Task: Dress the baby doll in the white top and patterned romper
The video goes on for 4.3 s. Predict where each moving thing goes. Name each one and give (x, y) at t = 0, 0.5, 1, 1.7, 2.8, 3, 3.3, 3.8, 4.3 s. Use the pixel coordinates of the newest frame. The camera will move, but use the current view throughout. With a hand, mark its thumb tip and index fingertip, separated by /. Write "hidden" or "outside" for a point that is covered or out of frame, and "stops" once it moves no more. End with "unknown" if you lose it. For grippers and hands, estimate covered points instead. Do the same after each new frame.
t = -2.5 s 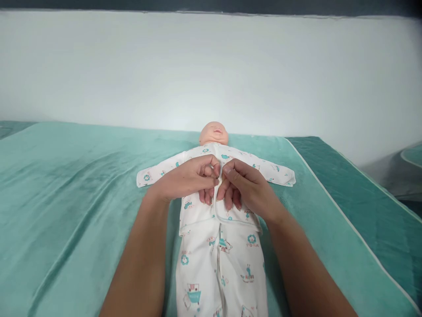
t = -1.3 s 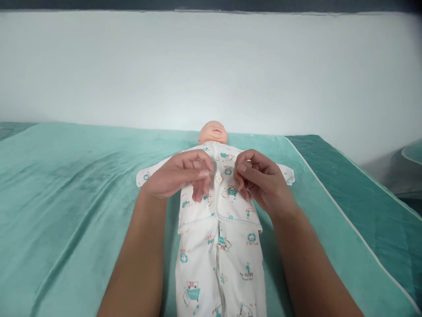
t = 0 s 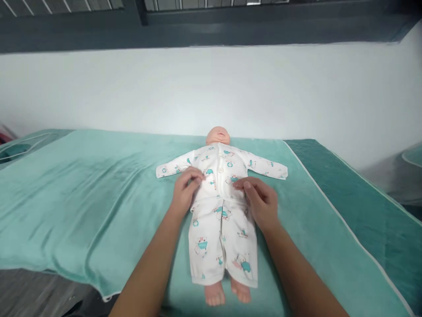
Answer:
white patterned baby top: (220, 171) (220, 171) (219, 172) (222, 180) stops
left hand: (200, 177)/(203, 181) (170, 184)/(168, 171) (155, 173)/(157, 161) (169, 201)/(168, 185) (192, 295)/(194, 297) (193, 288)/(193, 282) (200, 283)/(198, 263) (204, 290)/(203, 266) (213, 297)/(203, 256)
right hand: (243, 184)/(236, 191) (268, 194)/(268, 187) (279, 178)/(279, 170) (272, 193)/(283, 179) (269, 302)/(265, 301) (260, 295)/(259, 289) (248, 281)/(254, 264) (247, 312)/(231, 288) (226, 288)/(217, 282)

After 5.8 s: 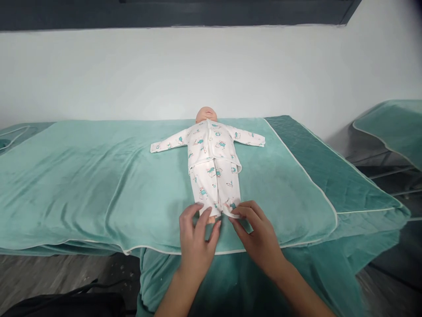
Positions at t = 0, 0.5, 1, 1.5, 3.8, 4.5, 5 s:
left hand: (214, 221)/(211, 210) (219, 215)/(226, 204) (218, 213)/(225, 210) (215, 220)/(216, 211) (192, 137)/(196, 135) (161, 140)/(173, 139) (156, 142)/(163, 134)
right hand: (235, 219)/(231, 215) (232, 216)/(234, 211) (232, 214)/(237, 212) (239, 216)/(240, 215) unknown

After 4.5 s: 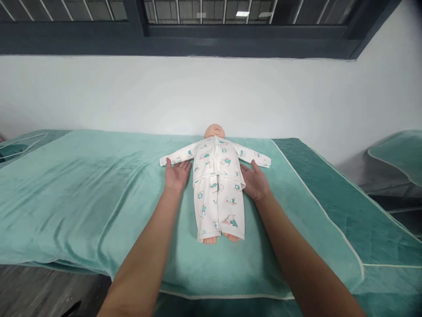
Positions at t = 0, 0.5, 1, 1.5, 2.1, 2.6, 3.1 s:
left hand: (169, 157)/(180, 156) (164, 158)/(171, 151) (167, 156)/(175, 152) (175, 156)/(182, 154) (177, 158)/(182, 156) (179, 156)/(181, 159) (173, 161)/(169, 156)
right hand: (251, 160)/(239, 157) (271, 158)/(261, 155) (265, 161)/(262, 158) (256, 161)/(253, 157) (257, 163)/(257, 161) (258, 161)/(258, 162) (270, 165)/(274, 164)

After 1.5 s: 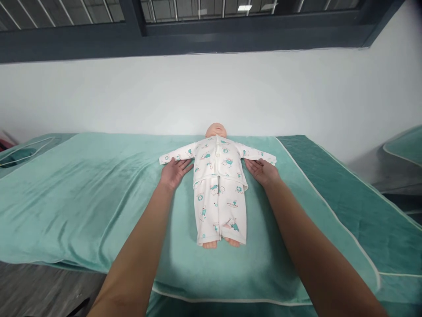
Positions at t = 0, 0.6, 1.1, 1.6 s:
left hand: (175, 157)/(182, 155) (177, 158)/(182, 157) (178, 157)/(181, 159) (173, 162)/(169, 157)
right hand: (259, 160)/(255, 157) (260, 162)/(259, 160) (261, 160)/(261, 161) (274, 164)/(278, 163)

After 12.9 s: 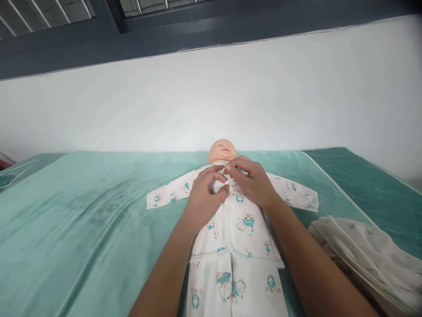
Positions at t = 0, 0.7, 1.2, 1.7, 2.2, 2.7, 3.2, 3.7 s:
right hand: (227, 167)/(229, 179) (233, 183)/(228, 180) (227, 179)/(225, 177) (228, 182)/(222, 180) (225, 181)/(221, 179) stops

